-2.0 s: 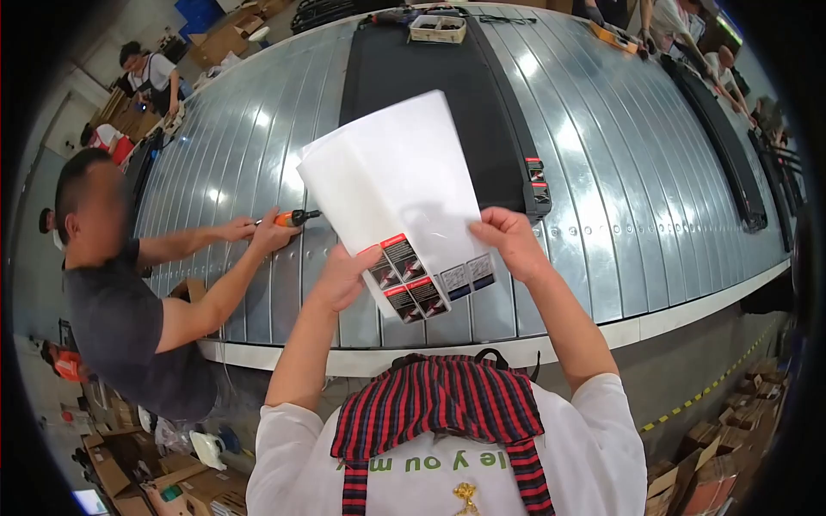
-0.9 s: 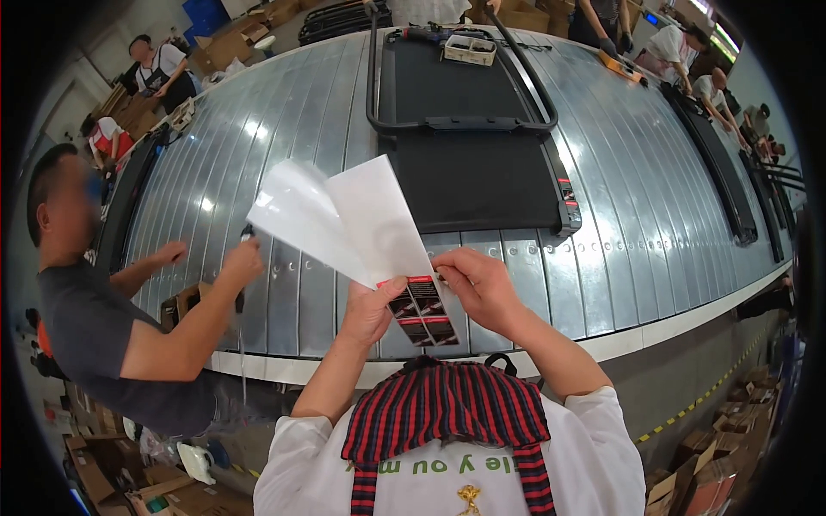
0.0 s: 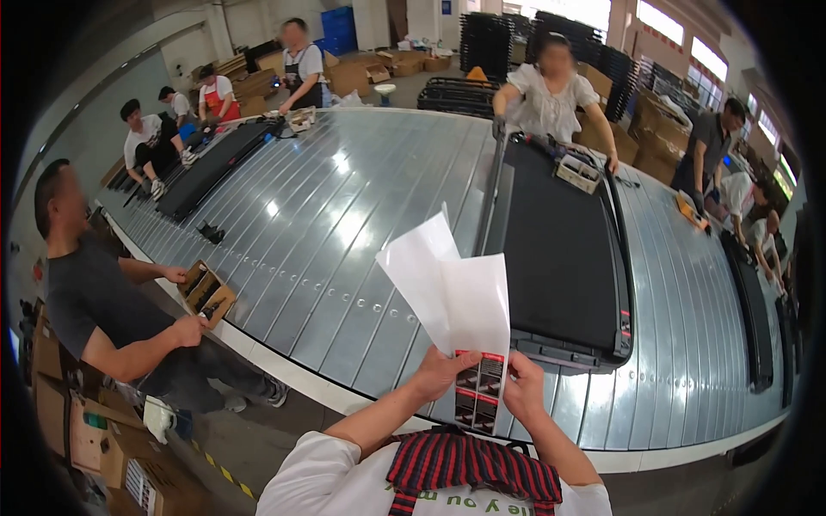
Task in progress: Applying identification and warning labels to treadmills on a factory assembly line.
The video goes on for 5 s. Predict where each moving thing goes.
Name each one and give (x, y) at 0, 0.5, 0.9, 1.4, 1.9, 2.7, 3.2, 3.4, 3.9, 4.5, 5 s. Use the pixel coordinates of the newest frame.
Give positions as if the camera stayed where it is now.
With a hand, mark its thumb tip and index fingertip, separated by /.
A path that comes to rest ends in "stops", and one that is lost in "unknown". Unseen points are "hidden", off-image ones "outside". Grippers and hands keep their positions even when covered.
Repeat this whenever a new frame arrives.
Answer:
white label backing sheets: (462, 310) (436, 300) (407, 279) (451, 301) (466, 307) (438, 348) (459, 328) (459, 327) (459, 328) (464, 333) (454, 335)
QR code label: hidden hidden (457, 327) (406, 339) (453, 302) (489, 271) (486, 269) (485, 269) (486, 270) (485, 263) hidden
left hand: (478, 353)/(481, 338) (440, 348)/(449, 328) (411, 317)/(415, 312) (446, 332)/(446, 329) (447, 338)/(446, 335) (428, 325)/(430, 326) (451, 311)/(456, 310) (455, 311)/(459, 310) (456, 312)/(458, 310) (461, 309)/(464, 310) (449, 318)/(450, 317)
right hand: (496, 369)/(496, 364) (465, 354)/(462, 355) (497, 322)/(493, 325) (448, 342)/(447, 333) (441, 354)/(440, 350) (500, 290)/(501, 295) (495, 291)/(496, 295) (495, 291)/(496, 295) (497, 291)/(498, 295) (497, 291)/(497, 296) (490, 293)/(486, 281)

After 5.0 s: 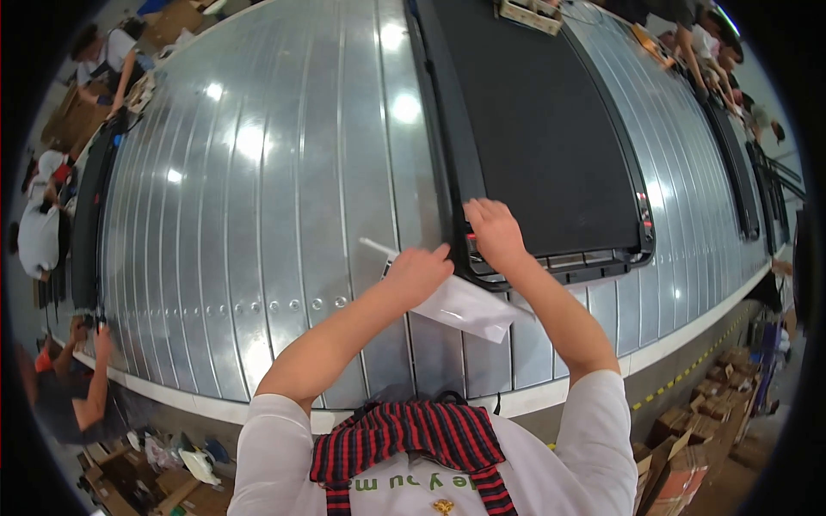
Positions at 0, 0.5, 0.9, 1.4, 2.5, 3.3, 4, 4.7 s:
white label backing sheets: (452, 299) (412, 419) (367, 448) (222, 436) (166, 409) (170, 385) (166, 392) (138, 385)
left hand: (436, 277)/(437, 275) (362, 426)/(370, 422) (335, 462)/(339, 458) (236, 464)/(239, 455) (177, 436)/(179, 432) (175, 414)/(178, 408) (173, 418)/(177, 413) (148, 408)/(152, 404)
right hand: (480, 222)/(470, 208) (465, 223)/(478, 192) (456, 219)/(476, 192) (325, 391)/(325, 371) (235, 314)/(228, 300) (245, 317)/(238, 301) stops

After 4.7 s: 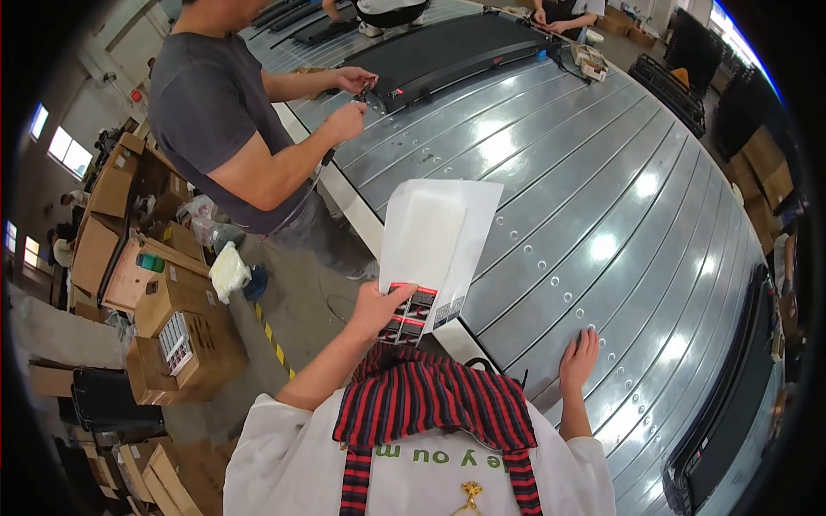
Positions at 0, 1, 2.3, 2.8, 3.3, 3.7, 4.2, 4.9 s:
white label backing sheets: (432, 255) (436, 241) (480, 245) (563, 243) (544, 231) (507, 216) (464, 165) (413, 152)
red and black warning label: hidden (410, 287) hidden hidden hidden hidden (426, 189) hidden
left hand: (412, 289)/(413, 287) (422, 270)/(428, 272) (472, 280)/(476, 279) (543, 282)/(539, 281) (539, 268)/(537, 260) (499, 241)/(498, 240) (459, 187)/(466, 187) (407, 181)/(416, 183)
right hand: (576, 343)/(585, 331) (443, 297)/(445, 287) (471, 299)/(477, 294) (541, 301)/(543, 302) (537, 277)/(539, 273) (530, 269)/(523, 270) (418, 219)/(420, 207) (386, 200)/(383, 194)

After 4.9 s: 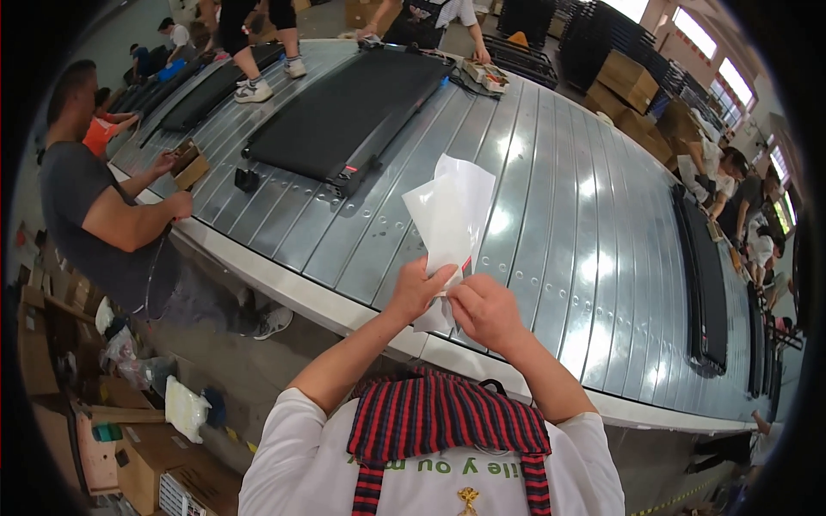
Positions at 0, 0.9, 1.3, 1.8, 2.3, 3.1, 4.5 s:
white label backing sheets: (452, 235) (486, 238) (449, 242) (362, 248) (360, 247) (351, 243) (335, 204)
red and black warning label: hidden hidden hidden (354, 181) (355, 186) hidden (367, 162)
left hand: (451, 268)/(451, 265) (450, 265)/(449, 255) (426, 247)/(428, 235) (353, 265)/(363, 254) (345, 255)/(355, 245) (334, 246)/(347, 239) (337, 194)/(340, 191)
right hand: (456, 300)/(455, 295) (515, 248)/(514, 233) (475, 254)/(479, 234) (388, 244)/(381, 205) (379, 247)/(379, 209) (376, 247)/(387, 213) (380, 176)/(380, 180)

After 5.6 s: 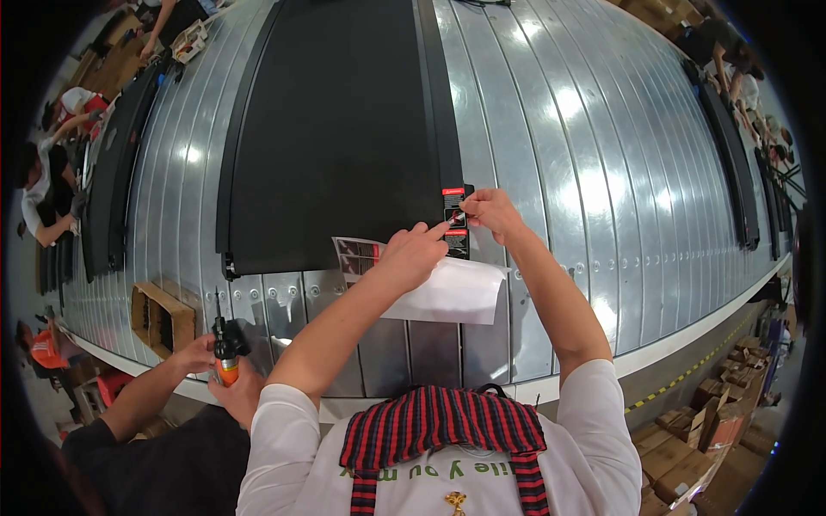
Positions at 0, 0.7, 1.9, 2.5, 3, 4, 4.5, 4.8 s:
white label backing sheets: (432, 286) (444, 292) (463, 393) (487, 401) (496, 451) (428, 471) stops
left hand: (430, 266)/(432, 258) (429, 259)/(435, 258) (433, 319)/(425, 318) (423, 321)/(417, 315) (416, 358)/(408, 356) (397, 368)/(393, 353) (388, 366)/(381, 352) (381, 367)/(375, 351)
right hand: (462, 205)/(464, 208) (446, 209)/(472, 200) (549, 298)/(559, 283) (536, 297)/(544, 277) (520, 306)/(517, 286) (523, 314)/(517, 297) stops

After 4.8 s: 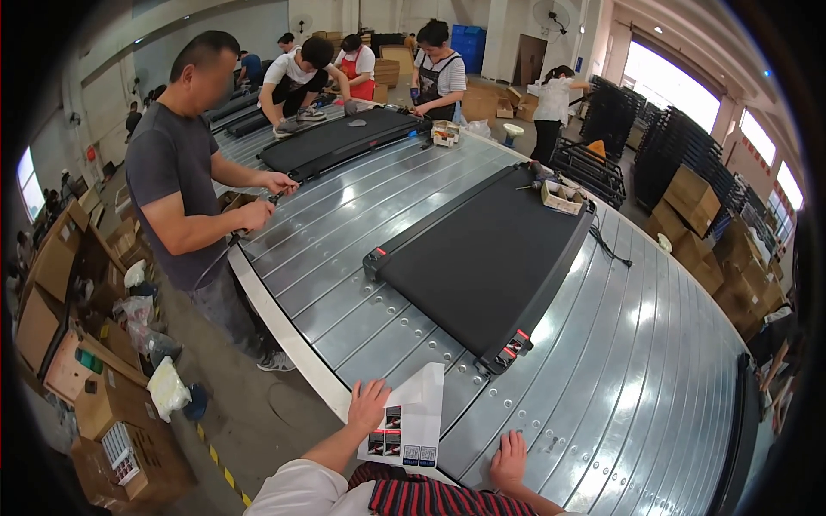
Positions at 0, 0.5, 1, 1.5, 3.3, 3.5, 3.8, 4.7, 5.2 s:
left hand: (380, 403)/(389, 390) (372, 398)/(381, 383) (369, 395)/(378, 380) (363, 391)/(371, 375) (343, 373)/(352, 357) (343, 370)/(351, 355) (338, 366)/(347, 351) (329, 353)/(334, 339) (328, 353)/(337, 338)
right hand: (498, 453)/(505, 437) (474, 441)/(480, 424) (447, 435)/(453, 419) (448, 437)/(453, 420) (390, 415)/(398, 394) (391, 413)/(397, 394) (388, 414)/(393, 395) (393, 419)/(396, 401) (394, 421)/(398, 402)

